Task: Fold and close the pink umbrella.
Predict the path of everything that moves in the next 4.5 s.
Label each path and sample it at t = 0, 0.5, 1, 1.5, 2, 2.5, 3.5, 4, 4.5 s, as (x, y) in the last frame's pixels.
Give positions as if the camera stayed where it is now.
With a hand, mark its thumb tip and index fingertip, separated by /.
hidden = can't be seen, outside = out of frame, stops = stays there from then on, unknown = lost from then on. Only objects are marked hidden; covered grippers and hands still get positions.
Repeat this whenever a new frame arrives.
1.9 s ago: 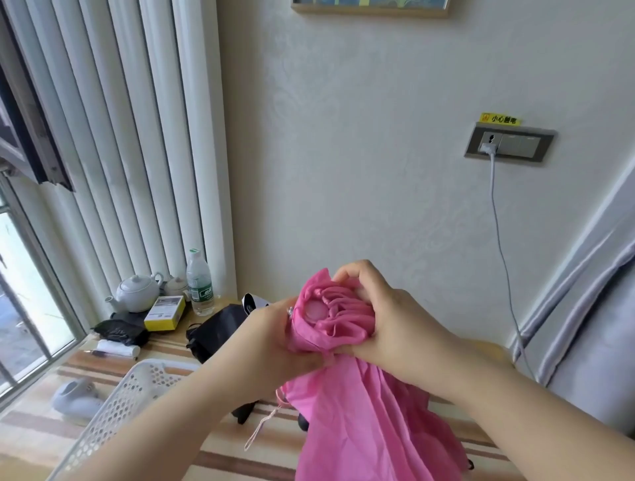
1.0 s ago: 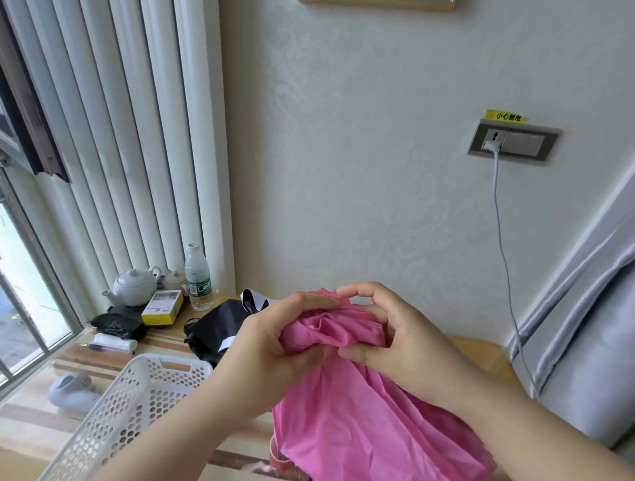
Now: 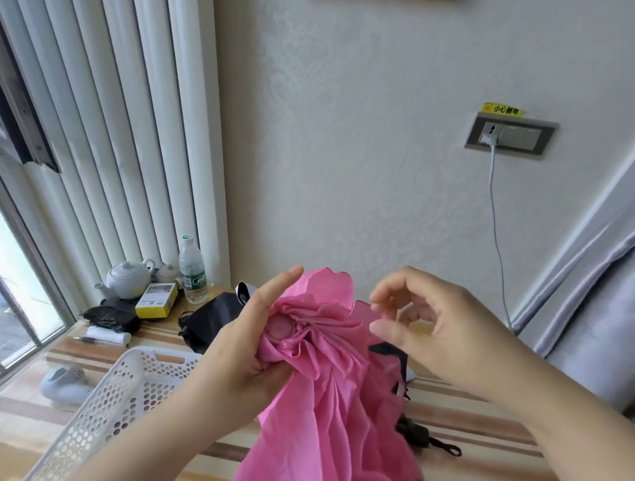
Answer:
pink folding umbrella: (325, 375) (319, 379) (326, 383) (298, 359) (296, 353) (305, 352) (323, 332) (314, 362) (316, 384)
left hand: (300, 360)/(309, 275) (302, 361)/(308, 275) (311, 358)/(322, 271) (261, 306)/(229, 236) (270, 302)/(240, 249) (349, 284)/(294, 240) (290, 353)/(277, 365) (275, 363)/(248, 389) (264, 336)/(230, 359)
right hand: (364, 333)/(368, 318) (346, 342)/(363, 349) (313, 347)/(322, 330) (442, 323)/(430, 307) (293, 407)/(303, 342) (306, 367)/(316, 362) (346, 385)/(352, 369) (337, 431)/(333, 362) (375, 433)/(362, 404)

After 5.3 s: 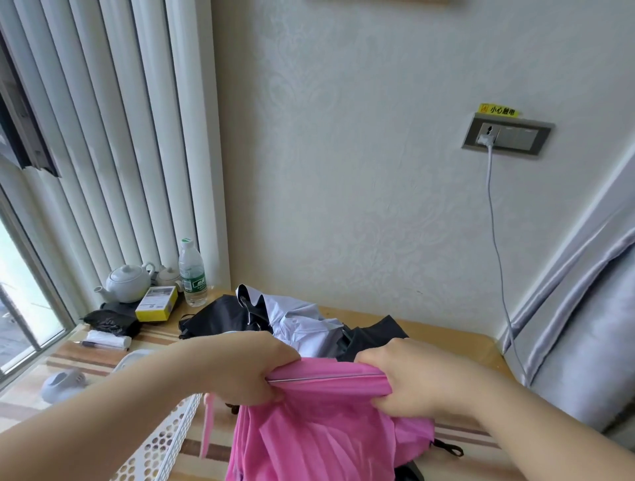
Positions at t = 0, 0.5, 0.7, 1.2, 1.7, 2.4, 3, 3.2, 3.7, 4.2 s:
pink folding umbrella: (325, 392) (329, 391) (330, 393) (332, 380) (327, 378) (332, 375) (334, 374) (339, 387) (335, 376) (309, 335)
left hand: (282, 388)/(278, 378) (288, 398)/(284, 386) (293, 383)/(287, 370) (297, 389)/(289, 362) (287, 370)/(269, 358) (296, 374)/(278, 356) (308, 360)/(300, 332) (316, 371)/(307, 344) (299, 381)/(294, 367) (242, 390)/(255, 362)
right hand: (371, 394)/(364, 383) (380, 411)/(365, 392) (383, 432)/(367, 412) (379, 418)/(357, 381) (369, 409)/(369, 372) (369, 412)/(374, 375) (342, 391)/(344, 354) (355, 409)/(356, 390) (351, 367)/(347, 350) (343, 313)/(363, 314)

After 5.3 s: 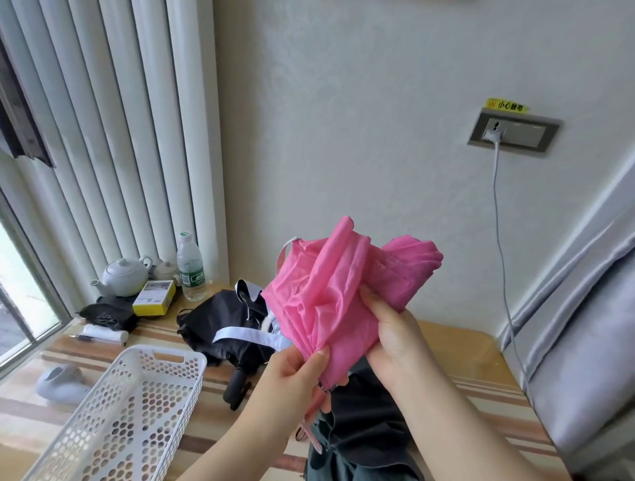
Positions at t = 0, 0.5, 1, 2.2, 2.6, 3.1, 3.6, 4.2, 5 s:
pink folding umbrella: (342, 303) (338, 306) (357, 306) (353, 296) (350, 296) (358, 291) (369, 280) (373, 277) (383, 277)
left hand: (326, 344)/(339, 373) (332, 373)/(310, 401) (341, 336)/(344, 358) (355, 330)/(371, 379) (338, 329)/(342, 347) (374, 335)/(363, 365) (376, 332)/(367, 362) (375, 342)/(358, 364) (381, 333)/(361, 312)
right hand: (355, 288)/(349, 285) (348, 286)/(348, 296) (358, 277)/(364, 268) (351, 267)/(348, 257) (370, 252)/(368, 257) (347, 283)/(345, 290) (366, 271)/(342, 259) (358, 262)/(354, 262) (358, 257)/(370, 250)

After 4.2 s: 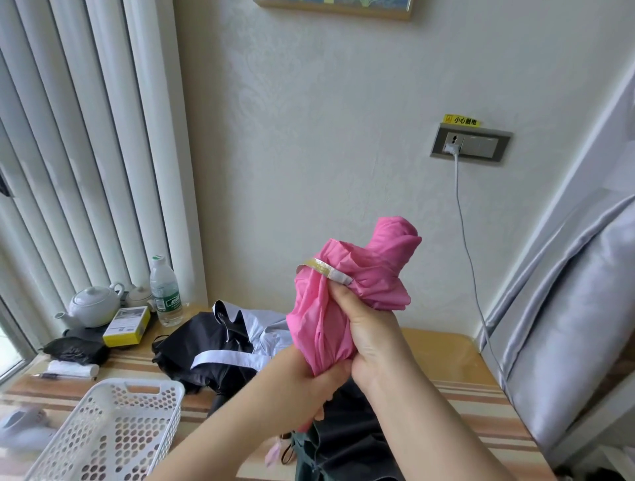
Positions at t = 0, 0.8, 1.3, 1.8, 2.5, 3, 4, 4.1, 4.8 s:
pink folding umbrella: (342, 293) (352, 292) (354, 294) (353, 301) (355, 296) (353, 309) (339, 304) (335, 307) (314, 311)
left hand: (348, 357)/(332, 382) (354, 347)/(334, 328) (354, 342)/(336, 341) (366, 371)/(347, 342) (357, 341)/(333, 335) (343, 319)/(349, 358) (351, 311)/(348, 341) (346, 309)/(346, 329) (324, 316)/(318, 314)
right hand: (326, 280)/(325, 278) (327, 274)/(338, 266) (334, 270)/(338, 274) (334, 278)/(340, 281) (335, 268)/(345, 275) (332, 263)/(333, 285) (342, 260)/(323, 271) (347, 266)/(333, 275) (357, 324)/(352, 313)

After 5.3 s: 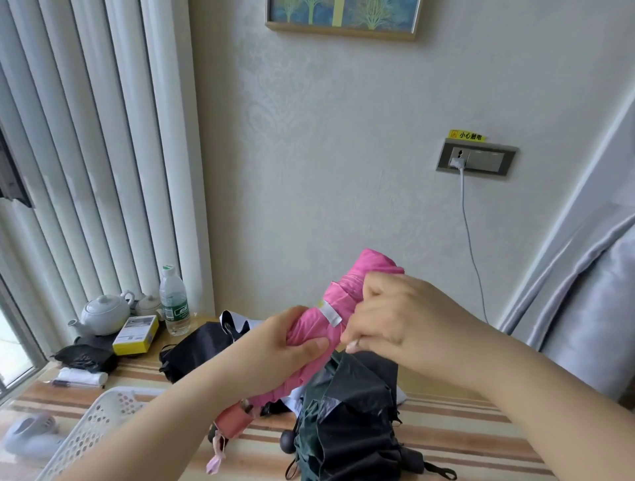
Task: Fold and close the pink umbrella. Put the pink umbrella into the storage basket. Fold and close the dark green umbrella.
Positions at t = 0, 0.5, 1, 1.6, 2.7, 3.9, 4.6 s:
pink folding umbrella: (316, 332) (313, 338) (304, 343) (155, 433) (86, 467) (94, 479) (94, 479)
dark green folding umbrella: (347, 424) (347, 424) (347, 424) (347, 424) (347, 424) (352, 458) (345, 450)
left hand: (327, 338)/(324, 316) (331, 342)/(333, 307) (314, 346)/(303, 324) (147, 473)/(139, 436) (80, 471)/(61, 475) (319, 467)/(322, 431) (315, 438)/(293, 435)
right hand: (344, 348)/(353, 353) (330, 326)/(336, 329) (310, 323)/(319, 323) (147, 418)/(165, 410) (180, 469)/(169, 476) (368, 480)/(367, 428) (351, 450)/(367, 454)

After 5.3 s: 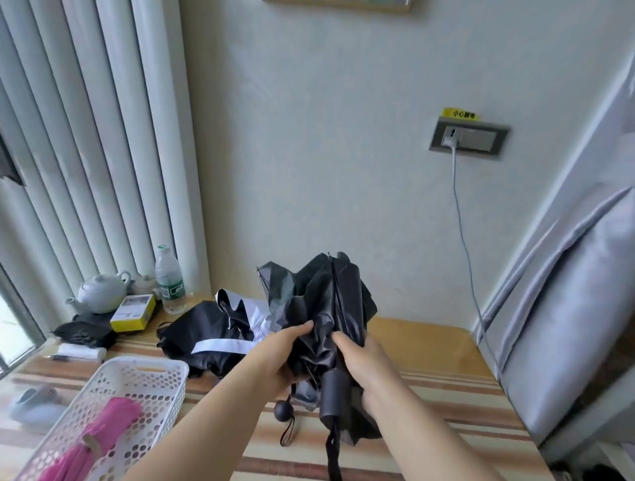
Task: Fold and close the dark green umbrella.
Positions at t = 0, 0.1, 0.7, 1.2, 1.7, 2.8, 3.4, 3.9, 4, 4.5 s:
dark green folding umbrella: (322, 322) (326, 316) (334, 296) (327, 280) (335, 261) (328, 282) (323, 298) (314, 281) (315, 277) (318, 271)
left hand: (319, 326)/(326, 334) (317, 326)/(324, 331) (338, 342)/(327, 375) (349, 334)/(355, 356) (352, 338)/(354, 356) (342, 324)/(341, 323) (326, 328)/(334, 337) (327, 333)/(317, 334) (325, 332)/(313, 328) (333, 301)/(306, 269)
right hand: (329, 334)/(330, 330) (318, 330)/(333, 319) (342, 307)/(354, 305) (336, 288)/(346, 285) (344, 268)/(357, 261) (323, 267)/(334, 269) (307, 295)/(352, 298) (304, 296)/(343, 283) (312, 295)/(345, 281) (305, 294)/(347, 272)

